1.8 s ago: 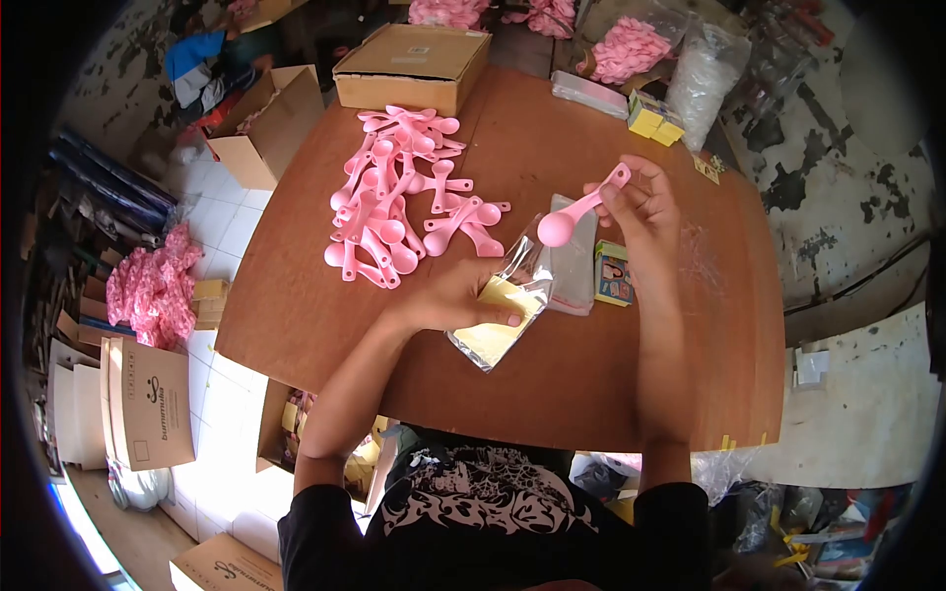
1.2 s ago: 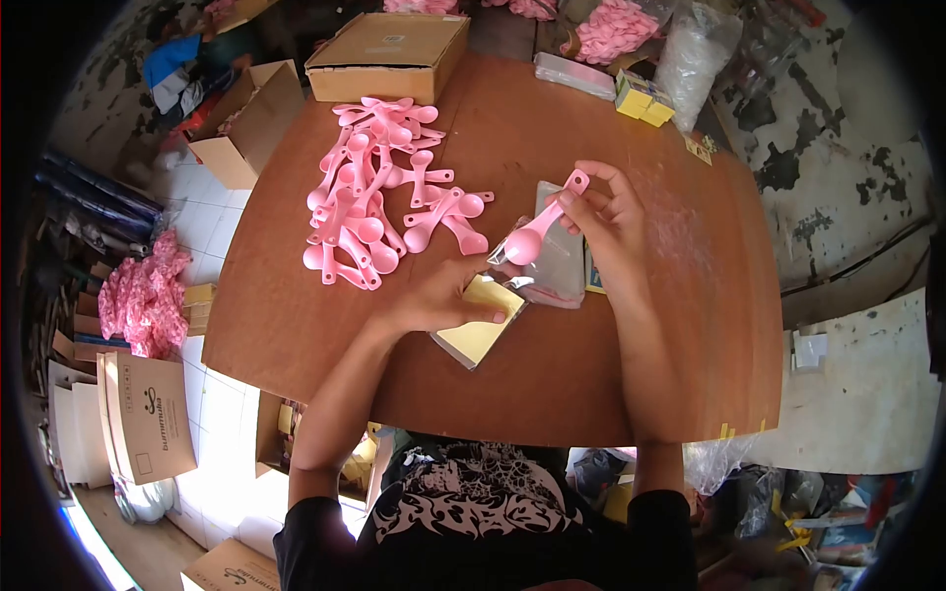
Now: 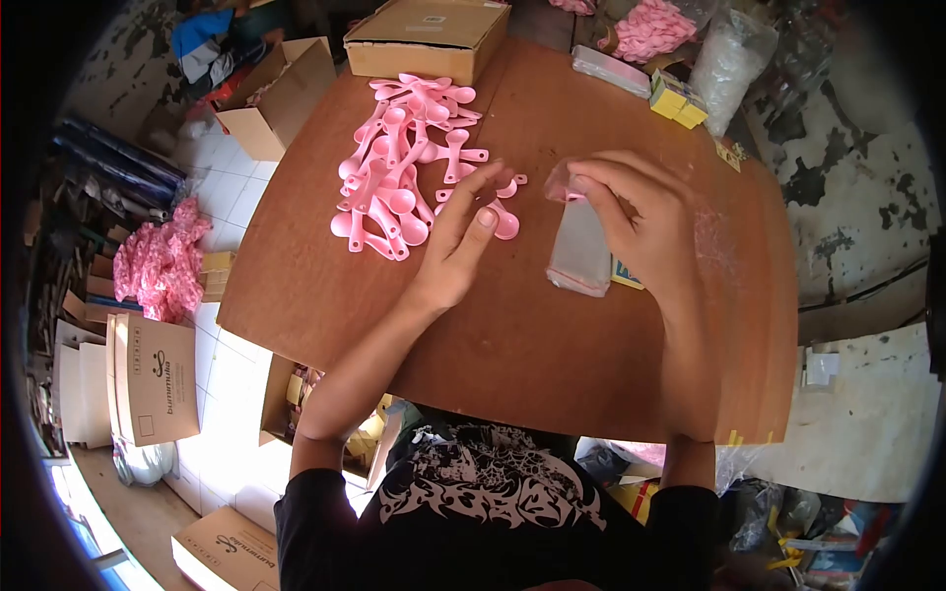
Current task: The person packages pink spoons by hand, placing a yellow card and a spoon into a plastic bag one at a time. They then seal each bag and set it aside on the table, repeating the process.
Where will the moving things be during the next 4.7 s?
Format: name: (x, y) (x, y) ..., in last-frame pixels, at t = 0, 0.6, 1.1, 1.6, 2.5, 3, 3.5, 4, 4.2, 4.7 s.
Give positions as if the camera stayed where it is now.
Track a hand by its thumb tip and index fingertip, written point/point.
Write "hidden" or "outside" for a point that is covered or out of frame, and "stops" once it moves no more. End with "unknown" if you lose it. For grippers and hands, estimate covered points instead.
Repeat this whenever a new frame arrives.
pink plastic spoon: (535, 264) (537, 303) (538, 321) (538, 290) (554, 267) (555, 260) (554, 262) (552, 265) (555, 261) (507, 340)
clear plastic bag: (562, 183) (548, 297) (555, 316) (543, 282) (543, 272) (547, 285) (541, 294) (539, 296) (537, 294) (487, 369)
yellow card: (515, 304) (526, 322) (532, 335) (526, 310) (531, 298) (544, 300) (538, 301) (537, 303) (535, 301) (481, 379)
left hand: (493, 209)/(502, 165) (545, 259)/(557, 238) (543, 286)/(564, 261) (529, 247)/(541, 220) (545, 258)/(548, 224) (528, 244)/(534, 235) (518, 246)/(533, 241) (523, 251)/(530, 244) (525, 255)/(532, 243) (482, 368)/(489, 345)
right hand: (589, 175)/(582, 161) (569, 248)/(570, 236) (595, 265)/(591, 263) (718, 242)/(724, 232) (558, 271)/(556, 251) (580, 252)/(571, 243) (581, 263)/(570, 260) (576, 271)/(567, 264) (565, 277)/(567, 264) (573, 295)/(577, 282)

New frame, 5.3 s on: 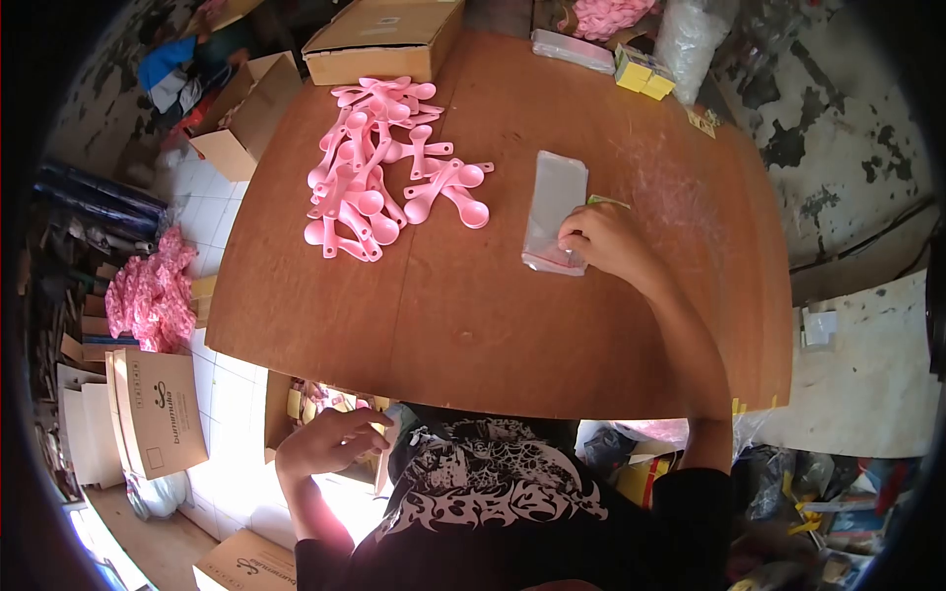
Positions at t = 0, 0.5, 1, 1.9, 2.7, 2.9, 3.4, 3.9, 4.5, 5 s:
clear plastic bag: (556, 211) (544, 240) (478, 272) (503, 308) (484, 319) (475, 324) (462, 339) (397, 300) (388, 305) (447, 328)
yellow card: hidden hidden (609, 231) (544, 283) (522, 283) (510, 298) (477, 333) (409, 332) (396, 332) (442, 355)
pink plastic spoon: (433, 192) (433, 192) (433, 192) (433, 192) (433, 192) (433, 192) (433, 192) (433, 192) (460, 187) (490, 258)
left hand: (374, 435)/(385, 419) (521, 241)/(548, 218) (488, 231)/(488, 217) (531, 298)/(539, 279) (508, 310)/(511, 261) (509, 308)/(513, 267) (490, 293)/(500, 283) (417, 309)/(407, 268) (402, 306)/(393, 282) (458, 338)/(453, 291)
right hand: (568, 239)/(569, 237) (569, 251)/(565, 244) (621, 255)/(619, 236) (583, 260)/(584, 251) (574, 263)/(564, 250) (552, 274)/(543, 263) (502, 312)/(493, 298) (438, 215)/(426, 208) (477, 177)/(470, 165) (512, 210)/(501, 194)

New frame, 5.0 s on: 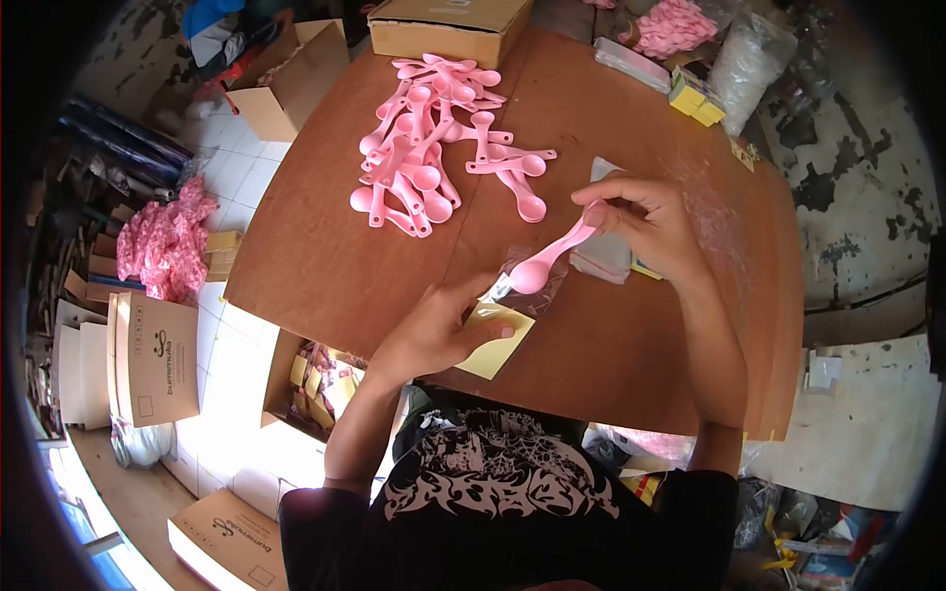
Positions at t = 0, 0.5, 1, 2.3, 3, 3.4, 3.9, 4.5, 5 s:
clear plastic bag: (506, 315) (521, 324) (520, 329) (552, 322) (608, 311) (581, 301) (548, 319) (541, 327) (534, 325)
yellow card: (491, 341) (505, 349) (507, 349) (529, 339) (584, 337) (567, 321) (544, 338) (538, 335) (532, 335)
pink plastic spoon: (554, 253) (547, 277) (533, 297) (562, 334) (598, 321) (581, 305) (563, 306) (557, 301) (555, 300)
left hand: (509, 327)/(510, 280) (518, 297)/(528, 292) (519, 282)/(532, 266) (547, 323)/(567, 290) (569, 307)/(576, 272) (562, 286)/(561, 244) (533, 293)/(535, 276) (516, 289)/(529, 285) (517, 288)/(526, 280)
right hand: (588, 210)/(578, 193) (568, 241)/(561, 219) (552, 252)/(559, 240) (591, 302)/(595, 282) (726, 252)/(729, 240) (584, 315)/(584, 288) (576, 297)/(564, 287) (580, 299)/(568, 294) (561, 318)/(561, 295)

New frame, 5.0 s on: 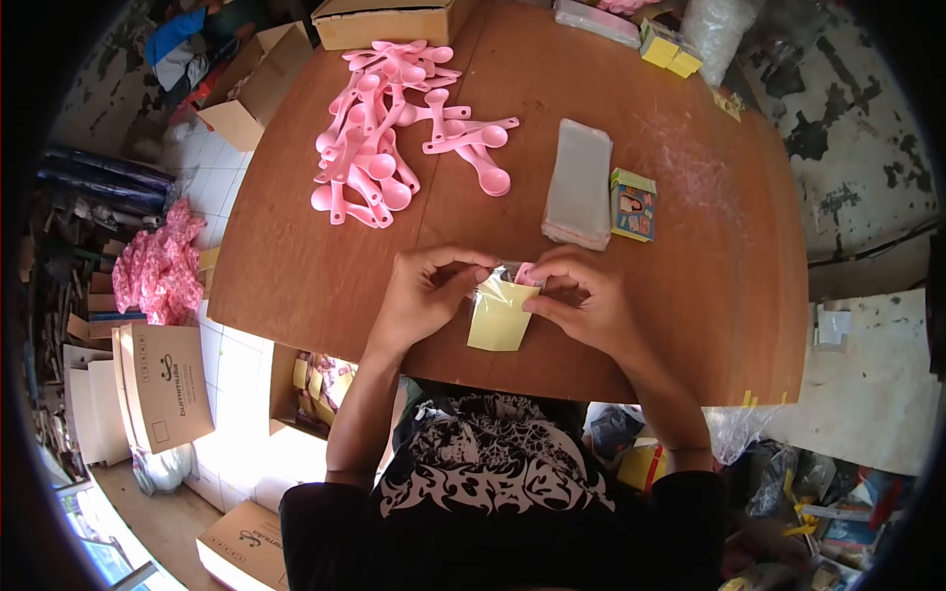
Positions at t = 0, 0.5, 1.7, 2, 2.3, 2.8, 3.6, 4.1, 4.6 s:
clear plastic bag: (503, 307) (425, 402) hidden hidden hidden hidden hidden hidden hidden
yellow card: (501, 318) (422, 409) hidden hidden hidden hidden hidden hidden hidden
pink plastic spoon: (526, 276) (443, 378) hidden hidden hidden hidden hidden hidden hidden
clear plastic bag: (578, 183) (578, 183) (540, 263) (520, 322) (493, 292) (497, 279) (487, 319) (489, 326) (500, 334)
yellow card: (634, 205) (634, 205) (634, 205) (634, 205) (635, 205) (634, 205) (554, 261) (555, 258) (511, 323)
left hand: (481, 269)/(490, 259) (417, 406)/(421, 362) (521, 275)/(532, 249) (518, 316)/(523, 303) (498, 275)/(500, 265) (492, 269)/(498, 264) (515, 287)/(516, 287) (520, 291)/(523, 288) (529, 304)/(533, 287)
right hand: (530, 296)/(527, 271) (548, 288)/(545, 267) (585, 307)/(587, 301) (635, 239)/(638, 226) (644, 233)/(644, 218) (644, 234)/(644, 221) (604, 239)/(605, 227) (599, 233)/(605, 225) (547, 310)/(535, 289)

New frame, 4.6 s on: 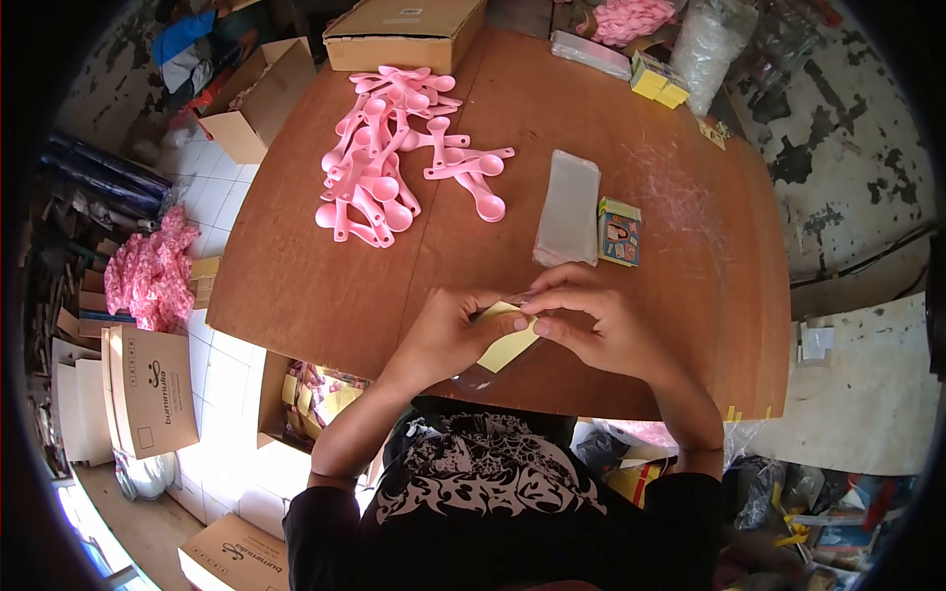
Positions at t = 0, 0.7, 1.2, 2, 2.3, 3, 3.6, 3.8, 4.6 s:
clear plastic bag: (495, 347) (514, 341) (448, 310) (465, 311) (483, 315) (496, 311) (550, 264) (515, 359) (536, 367)
yellow card: (506, 337) (503, 353) (434, 354) (449, 354) (469, 356) (490, 350) (538, 278) (504, 390) (521, 383)
pink plastic spoon: (479, 192) (479, 192) (460, 178) (532, 195) (510, 228) (502, 301) (534, 263) (504, 350) hidden
left hand: (522, 320)/(526, 305) (529, 326)/(532, 289) (456, 320)/(448, 285) (475, 317)/(469, 286) (498, 320)/(493, 284) (484, 292)/(499, 280) (508, 296)/(499, 244) (519, 302)/(528, 272) (524, 341)/(542, 306)
right hand: (539, 325)/(528, 306) (518, 344)/(511, 334) (467, 193)/(472, 183) (532, 186)/(557, 114) (515, 223)/(537, 156) (527, 265)/(519, 254) (594, 240)/(582, 225) (552, 306)/(541, 292) (562, 313)/(565, 303)

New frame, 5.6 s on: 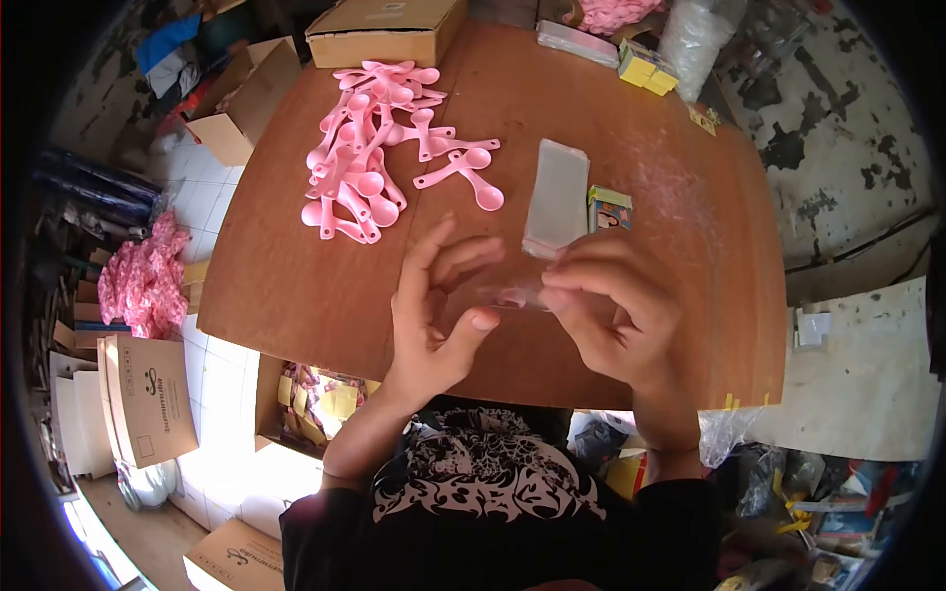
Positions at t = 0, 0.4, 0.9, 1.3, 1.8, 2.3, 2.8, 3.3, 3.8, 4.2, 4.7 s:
clear plastic bag: (514, 297) (506, 298) (496, 295) (500, 325) (501, 327) (396, 438) hidden hidden hidden hidden hidden
pink plastic spoon: (507, 297) (492, 289) (480, 281) (481, 285) (482, 288) hidden hidden hidden hidden hidden hidden
clear plastic bag: hidden hidden (550, 196) (550, 196) (550, 196) (550, 196) (550, 196) (550, 196) (558, 199) (546, 221) (503, 226)
left hand: (501, 304)/(458, 212) (503, 298)/(505, 257) (471, 264)/(488, 248) (459, 269)/(479, 264) (462, 280)/(472, 277) (376, 438)/(385, 421) (347, 416)/(350, 405) (467, 397)/(486, 385) (522, 283)/(542, 247) (531, 232)/(537, 196) (489, 231)/(491, 208)
right hand: (537, 279)/(544, 262) (532, 270)/(530, 247) (533, 267)/(526, 252) (544, 277)/(529, 273) (540, 292)/(533, 280) (694, 541)/(679, 516) (564, 306)/(572, 298) (568, 223)/(564, 220) (570, 212)/(570, 212) (572, 218)/(573, 216) (619, 247)/(619, 234)

